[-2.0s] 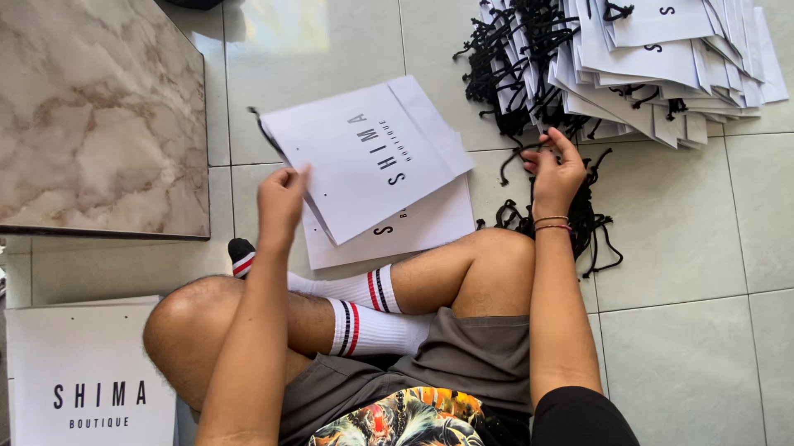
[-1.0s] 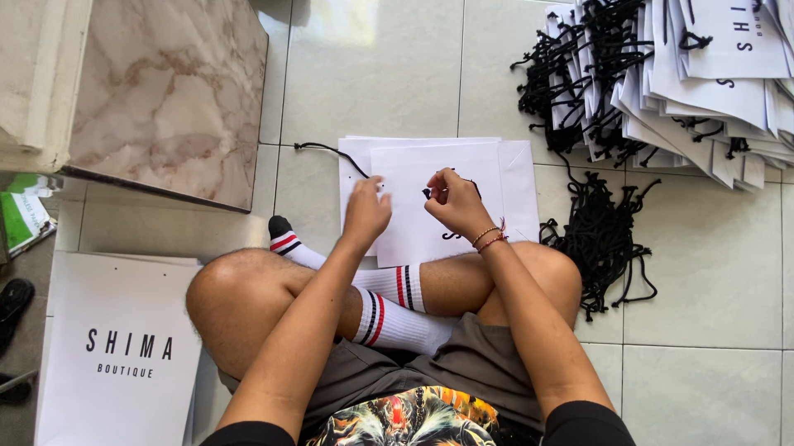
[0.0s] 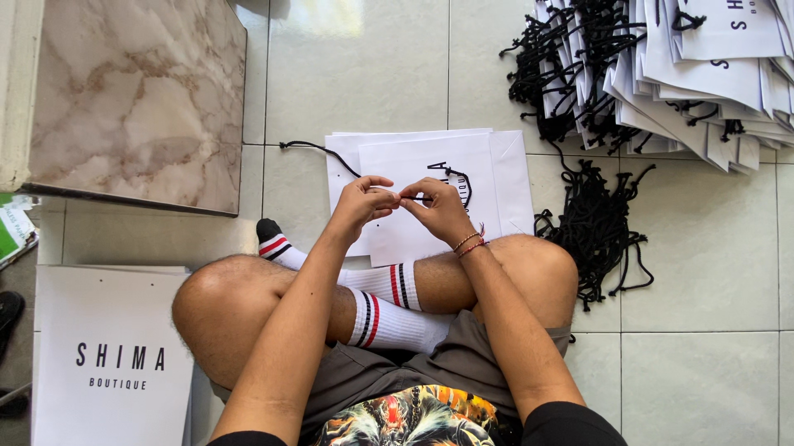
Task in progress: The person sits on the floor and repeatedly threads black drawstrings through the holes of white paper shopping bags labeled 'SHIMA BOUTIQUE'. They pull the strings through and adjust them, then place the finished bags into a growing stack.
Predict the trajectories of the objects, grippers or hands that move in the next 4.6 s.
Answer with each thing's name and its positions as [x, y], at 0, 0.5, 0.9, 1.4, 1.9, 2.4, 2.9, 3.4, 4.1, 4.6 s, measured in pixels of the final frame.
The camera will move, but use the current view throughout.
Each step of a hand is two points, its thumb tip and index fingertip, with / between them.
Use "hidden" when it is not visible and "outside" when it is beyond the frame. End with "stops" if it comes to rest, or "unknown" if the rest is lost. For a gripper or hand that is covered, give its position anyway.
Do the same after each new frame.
white SHIMA BOUTIQUE paper bag: [444, 196] [450, 195] [460, 194] [459, 194] [451, 191] [450, 188] [445, 180] [448, 175] [466, 167] [459, 170]
black drawstring cord: [457, 177] [464, 182] [472, 179] [468, 177] [460, 173] [455, 168] [448, 165] [448, 164] [385, 162] [404, 186]
left hand: [396, 200]/[392, 184] [381, 200]/[372, 189] [400, 199]/[398, 178] [394, 188]/[397, 178] [386, 188]/[382, 187] [389, 187]/[385, 192] [387, 190]/[381, 197] [389, 196]/[387, 186] [367, 164]/[371, 172] [401, 194]/[396, 184]
right hand: [401, 201]/[400, 195] [399, 194]/[401, 196] [405, 180]/[406, 182] [407, 191]/[398, 182] [406, 193]/[397, 175] [405, 194]/[395, 175] [391, 194]/[385, 184] [397, 187]/[391, 185] [416, 173]/[407, 173] [411, 190]/[411, 167]

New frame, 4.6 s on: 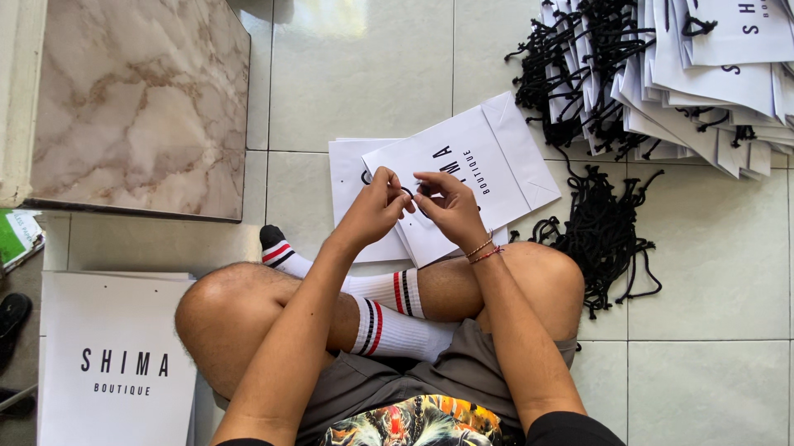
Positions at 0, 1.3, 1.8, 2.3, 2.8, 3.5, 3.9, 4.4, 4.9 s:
black drawstring cord: [408, 193] [412, 188] [423, 189] [421, 189] [482, 164] [423, 172] [407, 180] stops
left hand: [405, 201]/[400, 191] [405, 189]/[411, 189] [418, 195]/[418, 192] [414, 194]/[417, 192] [382, 197]/[365, 181] [388, 188]/[370, 169] [415, 201]/[415, 193] [408, 201]/[404, 194] [394, 217]/[390, 212]
right hand: [415, 197]/[416, 174] [413, 188]/[417, 190] [426, 188]/[424, 187] [429, 185]/[424, 184] [591, 160]/[589, 149] [435, 185]/[444, 171] [424, 200]/[424, 196] [410, 205]/[410, 198] [407, 211]/[407, 210]

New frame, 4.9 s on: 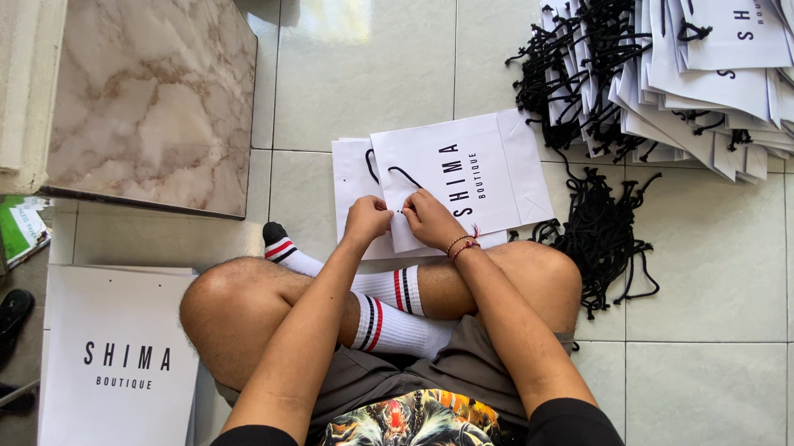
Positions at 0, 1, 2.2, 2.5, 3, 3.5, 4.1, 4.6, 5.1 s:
black drawstring cord: [406, 177] [407, 179] [410, 193] [413, 188] [411, 188] [417, 192] [405, 208] [405, 227] [408, 223]
black drawstring cord: [370, 164] [370, 164] [370, 164] [370, 164] [370, 164] [370, 164] [371, 165] [385, 181] [368, 168]
left hand: [393, 215]/[388, 211] [402, 211]/[403, 213] [404, 197]/[407, 186] [416, 199]/[415, 197] [407, 190]/[412, 191] [423, 200]/[420, 194] [383, 196]/[374, 179] [382, 183]/[383, 189] [409, 213]/[400, 220]
right hand: [405, 209]/[406, 209] [410, 214]/[404, 211] [427, 194]/[417, 187] [413, 199]/[410, 185] [415, 192]/[414, 187] [424, 187]/[422, 188] [422, 213]/[412, 186] [434, 220]/[419, 215] [416, 224]/[418, 221]

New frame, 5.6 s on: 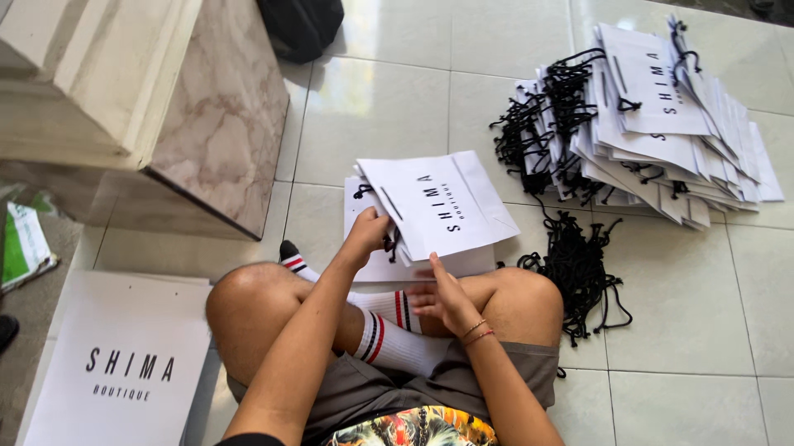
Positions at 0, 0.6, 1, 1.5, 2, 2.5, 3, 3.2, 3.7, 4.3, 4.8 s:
white SHIMA BOUTIQUE paper bag: [437, 204] [638, 107] [690, 126] stops
black drawstring cord: [392, 207] [531, 130] [670, 93] [670, 93] [670, 93] [670, 93] [670, 93] [670, 93] hidden hidden hidden
black drawstring cord: [363, 190] [486, 112] [643, 69] [643, 69] [643, 69] [643, 69] hidden hidden hidden hidden hidden
white SHIMA BOUTIQUE paper bag: [417, 233] [417, 233] [416, 227] [420, 228] [435, 237] [440, 225] [445, 227] [445, 227] [445, 227] [445, 230] [463, 229]
black drawstring cord: hidden hidden hidden [565, 245] [531, 215] [483, 243] [472, 245] stops
left hand: [394, 226]/[392, 222] [379, 206]/[364, 206] [357, 246]/[343, 234] [356, 241]/[347, 231] [367, 247]/[364, 235] [383, 243]/[377, 236] [419, 224]/[415, 219] [416, 225]/[411, 221] [414, 230]/[409, 224] [397, 234]/[394, 221] [410, 227]/[406, 213]
right hand: [433, 252]/[416, 275] [632, 190]/[659, 179] [547, 257]/[590, 249] [559, 247]/[555, 241] [531, 213]/[541, 215] [426, 216]/[424, 210] [414, 227]/[416, 215] [416, 231]/[416, 222] [415, 232]/[416, 224] [415, 231]/[416, 233] [417, 215]/[418, 218]

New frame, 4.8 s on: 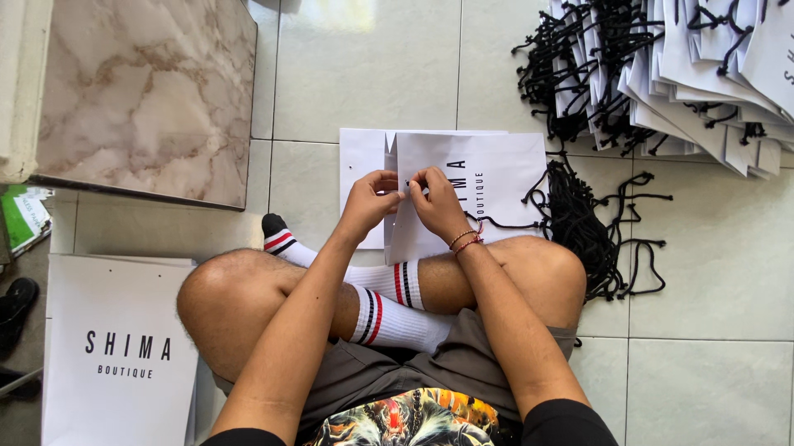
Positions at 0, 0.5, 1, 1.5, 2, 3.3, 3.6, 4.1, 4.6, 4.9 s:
black drawstring cord: [481, 218] [477, 221] [472, 218] [403, 183] [414, 192] [414, 196] [414, 195] [427, 182] [417, 169] [418, 175]
left hand: [405, 196]/[400, 177] [402, 177]/[409, 176] [396, 184]/[394, 185] [404, 191]/[401, 175] [417, 188]/[414, 186] [415, 186]/[415, 182] [416, 186]/[415, 181] [394, 195]/[384, 167] [400, 173]/[401, 176] [415, 193]/[415, 187]
right hand: [413, 181]/[414, 183] [410, 193]/[407, 182] [417, 191]/[412, 176] [406, 195]/[405, 173] [415, 186]/[415, 173] [424, 182]/[423, 179] [423, 179]/[421, 182] [441, 180]/[444, 171] [425, 192]/[431, 181] [429, 194]/[428, 189]

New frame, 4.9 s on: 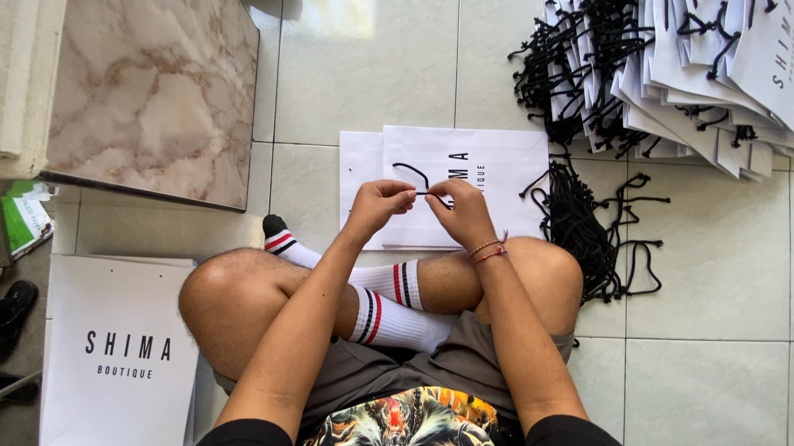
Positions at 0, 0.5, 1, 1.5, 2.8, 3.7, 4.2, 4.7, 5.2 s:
black drawstring cord: [417, 177] [416, 173] [422, 173] [424, 173] [384, 178] [412, 186] [414, 187] [419, 188] [400, 190]
left hand: [414, 194]/[414, 189] [409, 193]/[398, 179] [397, 208]/[394, 202] [403, 196]/[405, 202] [359, 156]/[364, 151] [419, 197]/[414, 195] [410, 192]/[415, 188] [418, 198]/[417, 195] [396, 201]/[381, 166]
right hand: [428, 196]/[427, 191] [414, 198]/[413, 191] [409, 206]/[411, 207] [404, 220]/[407, 211] [402, 221]/[402, 195] [414, 204]/[410, 186] [424, 189]/[416, 185] [425, 186]/[424, 185] [487, 175]/[481, 159]

